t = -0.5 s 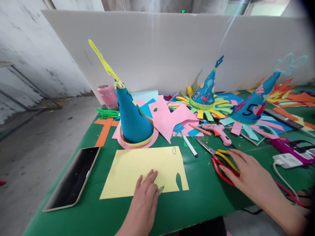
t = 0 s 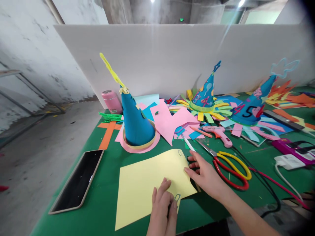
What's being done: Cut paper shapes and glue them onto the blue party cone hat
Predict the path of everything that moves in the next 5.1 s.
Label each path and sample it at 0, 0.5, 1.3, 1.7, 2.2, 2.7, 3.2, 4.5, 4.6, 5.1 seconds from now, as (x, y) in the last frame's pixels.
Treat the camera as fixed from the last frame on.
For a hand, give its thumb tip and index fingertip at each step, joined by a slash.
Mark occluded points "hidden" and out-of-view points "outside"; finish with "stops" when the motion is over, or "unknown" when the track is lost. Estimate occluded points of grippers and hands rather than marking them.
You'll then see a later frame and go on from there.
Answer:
large yellow paper sheet: (152, 184) (153, 182) (153, 178) (153, 177) (202, 154) (188, 125) (171, 116) (167, 118) stops
small yellow paper cutout with blue outline: (177, 201) (174, 199) (169, 193) (170, 193) (170, 192) (177, 158) (173, 160) (179, 154) (177, 154) (175, 154)
left hand: (172, 200)/(176, 208) (172, 197)/(173, 206) (167, 191)/(167, 202) (167, 193)/(169, 199) (164, 193)/(168, 197) (176, 158)/(176, 164) (172, 160)/(172, 166) (180, 153)/(177, 157) (178, 152)/(175, 157) (175, 152)/(172, 155)
right hand: (187, 167)/(188, 152) (188, 164)/(187, 151) (173, 153)/(175, 147) (179, 151)/(178, 151) (223, 139)/(219, 139) (211, 120)/(210, 119) (189, 109)/(187, 108) (180, 150)/(176, 151) (190, 149)/(185, 147) (229, 163)/(226, 161)

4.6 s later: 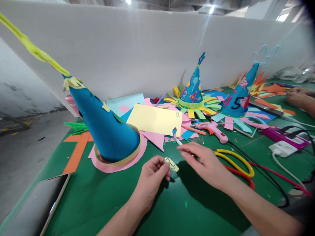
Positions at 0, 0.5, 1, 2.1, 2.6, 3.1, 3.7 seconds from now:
red and yellow scissors: (233, 165) (221, 161) (225, 165) (196, 128) (187, 142) (179, 154) (179, 158)
small yellow paper cutout with blue outline: (171, 165) (168, 165) (165, 159) (168, 140) (162, 130) (165, 134) (166, 136)
left hand: (173, 162)/(169, 169) (168, 163)/(164, 166) (165, 160)/(162, 164) (173, 141)/(172, 146) (165, 131)/(165, 137) (169, 136)/(170, 144) (171, 137)/(171, 146)
right hand: (187, 156)/(180, 154) (230, 163)/(226, 160) (236, 166)/(224, 163) (183, 150)/(186, 143) unknown

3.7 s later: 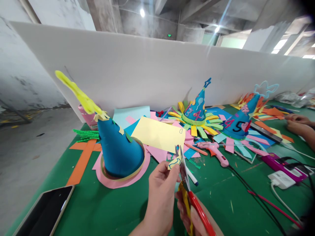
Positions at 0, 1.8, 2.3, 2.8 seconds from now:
red and yellow scissors: (188, 191) (189, 189) (192, 189) (197, 192)
right hand: (181, 205)/(180, 199) (186, 201)/(179, 192) (196, 196)/(183, 205) (197, 204)/(191, 210)

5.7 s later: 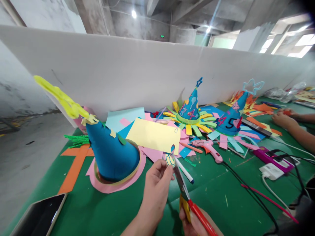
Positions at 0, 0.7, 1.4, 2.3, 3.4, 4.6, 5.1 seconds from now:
right hand: (189, 214)/(180, 224) (189, 208)/(181, 221) (188, 201)/(177, 216) (191, 206)/(178, 215) (197, 212)/(181, 222) (189, 205)/(183, 220) (192, 216)/(184, 222)

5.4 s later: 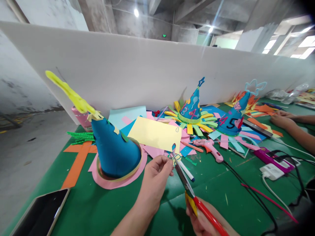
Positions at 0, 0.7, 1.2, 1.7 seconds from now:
right hand: (196, 215)/(186, 218) (195, 215)/(187, 217) (194, 212)/(187, 217) (189, 202)/(180, 213)

